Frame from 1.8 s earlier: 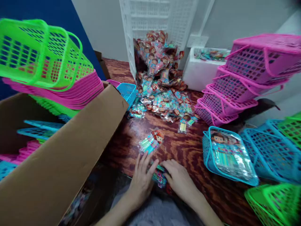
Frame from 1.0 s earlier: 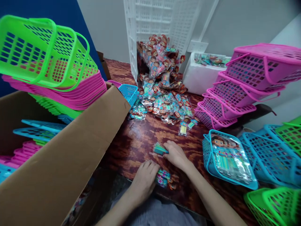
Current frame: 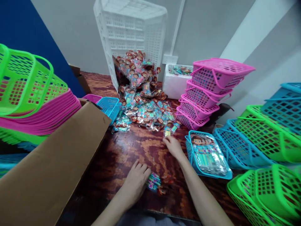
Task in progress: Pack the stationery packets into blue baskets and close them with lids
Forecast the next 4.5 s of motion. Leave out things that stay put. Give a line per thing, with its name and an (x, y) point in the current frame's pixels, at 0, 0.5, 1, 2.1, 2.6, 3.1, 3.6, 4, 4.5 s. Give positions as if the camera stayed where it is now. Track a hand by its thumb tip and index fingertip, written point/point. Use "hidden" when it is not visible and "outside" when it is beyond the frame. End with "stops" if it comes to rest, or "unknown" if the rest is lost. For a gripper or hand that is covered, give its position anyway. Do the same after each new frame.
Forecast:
stack of cartoon stationery packets: (155, 182) (156, 181) (156, 183) (181, 183) (207, 188) (216, 148) (209, 146) (209, 148) (204, 149)
yellow stationery packet: (168, 132) (157, 148) (155, 168) hidden hidden hidden hidden hidden hidden
left hand: (144, 181)/(150, 178) (141, 182)/(151, 174) (144, 182)/(154, 171) (188, 187)/(184, 171) (193, 155)/(198, 168) (221, 146)/(216, 143) (216, 146)/(210, 141) (208, 146)/(202, 138) (197, 144)/(191, 132)
right hand: (164, 143)/(162, 144) (161, 145)/(160, 143) (154, 167)/(153, 168) (188, 179)/(195, 154) (213, 181)/(201, 164) unknown

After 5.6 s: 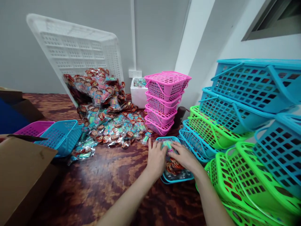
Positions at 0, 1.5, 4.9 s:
stack of cartoon stationery packets: (170, 157) (169, 154) (118, 208)
left hand: (166, 151)/(168, 148) (170, 157)/(169, 147) outside/(60, 222)
right hand: (169, 152)/(168, 144) (172, 148)/(169, 142) outside

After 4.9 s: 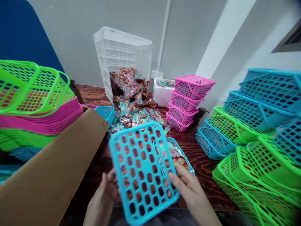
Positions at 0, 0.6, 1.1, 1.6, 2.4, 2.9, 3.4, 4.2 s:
blue plastic basket: (173, 160) (173, 160) (166, 168) (173, 165) (171, 163) stops
blue perforated lid: (143, 172) (177, 164) (174, 162) (174, 161) (172, 160) (171, 158) stops
left hand: (113, 168)/(123, 164) (160, 152)/(156, 143) (156, 149)/(154, 141) (158, 144)/(155, 143) (155, 138)/(154, 141) (154, 137)/(154, 141) (154, 138)/(154, 140) (156, 134)/(156, 138)
right hand: (168, 172)/(161, 168) (184, 150)/(185, 151) (182, 147)/(174, 140) (177, 141)/(172, 135) (172, 134)/(171, 135) (170, 133)/(169, 134) (170, 132)/(169, 134) (167, 130)/(167, 135)

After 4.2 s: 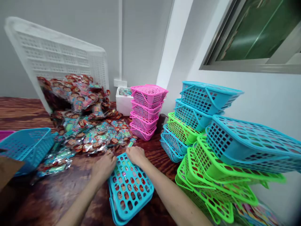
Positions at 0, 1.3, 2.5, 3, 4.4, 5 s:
blue plastic basket: (129, 190) (132, 192) (127, 195) (128, 194) (129, 195) (129, 198)
left hand: (113, 157)/(113, 162) (117, 156)/(118, 162) (129, 189)/(132, 177) (131, 208)/(135, 184) (138, 182)/(140, 166) (140, 183)/(141, 166)
right hand: (127, 147)/(129, 152) (125, 147)/(125, 153) (135, 172)/(133, 161) (138, 170)/(136, 162) (149, 199)/(143, 182) (155, 192)/(157, 192)

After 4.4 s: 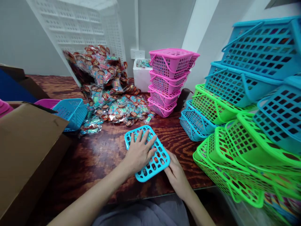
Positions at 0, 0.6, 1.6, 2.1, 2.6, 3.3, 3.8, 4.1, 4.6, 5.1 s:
blue plastic basket: (147, 157) (147, 159) (149, 156) (148, 155) (149, 156) (149, 156) (151, 159) (151, 159) (151, 165) (152, 167)
blue perforated lid: (147, 153) (148, 153) (149, 153) (148, 152) (149, 153) (150, 153) (151, 155) (152, 155) (152, 159) (152, 162)
left hand: (155, 149)/(157, 137) (157, 150)/(158, 137) (150, 127)/(154, 124) (148, 124)/(152, 122) (150, 125)/(153, 124) (151, 126)/(151, 128) (151, 125)/(151, 128) (150, 124)/(150, 128) (147, 130)/(145, 134) (137, 139)/(135, 144)
right hand: (165, 163)/(160, 150) (171, 159)/(173, 160) (170, 145)/(165, 143) (158, 137)/(153, 131) (156, 135)/(151, 134) (155, 131)/(155, 135) (155, 131)/(151, 129) (160, 138)/(158, 136) (173, 152)/(175, 159) (175, 157)/(175, 154)

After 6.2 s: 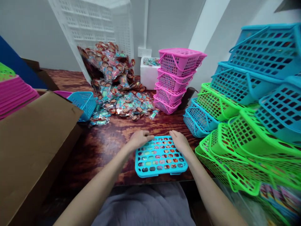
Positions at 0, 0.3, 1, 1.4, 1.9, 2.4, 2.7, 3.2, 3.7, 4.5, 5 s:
blue plastic basket: (160, 159) (162, 163) (157, 165) (156, 155) (160, 154) (159, 154) (160, 154) (158, 156) (159, 158) stops
left hand: (154, 137)/(148, 141) (152, 139)/(152, 140) (156, 139)/(154, 141) (147, 137)/(144, 139) (148, 139)/(145, 143) (147, 135)/(146, 130) (166, 128)/(169, 123) (170, 130)/(168, 131) (168, 131)/(165, 132) (160, 129)/(158, 132) (151, 128)/(149, 137)
right hand: (170, 131)/(170, 138) (168, 131)/(168, 138) (159, 128)/(155, 125) (176, 130)/(174, 129) (173, 132)/(172, 134) (182, 148)/(178, 143) (173, 141)/(172, 138) (171, 140)/(168, 134) (171, 142)/(169, 136) (181, 148)/(178, 146) (181, 159)/(188, 151)

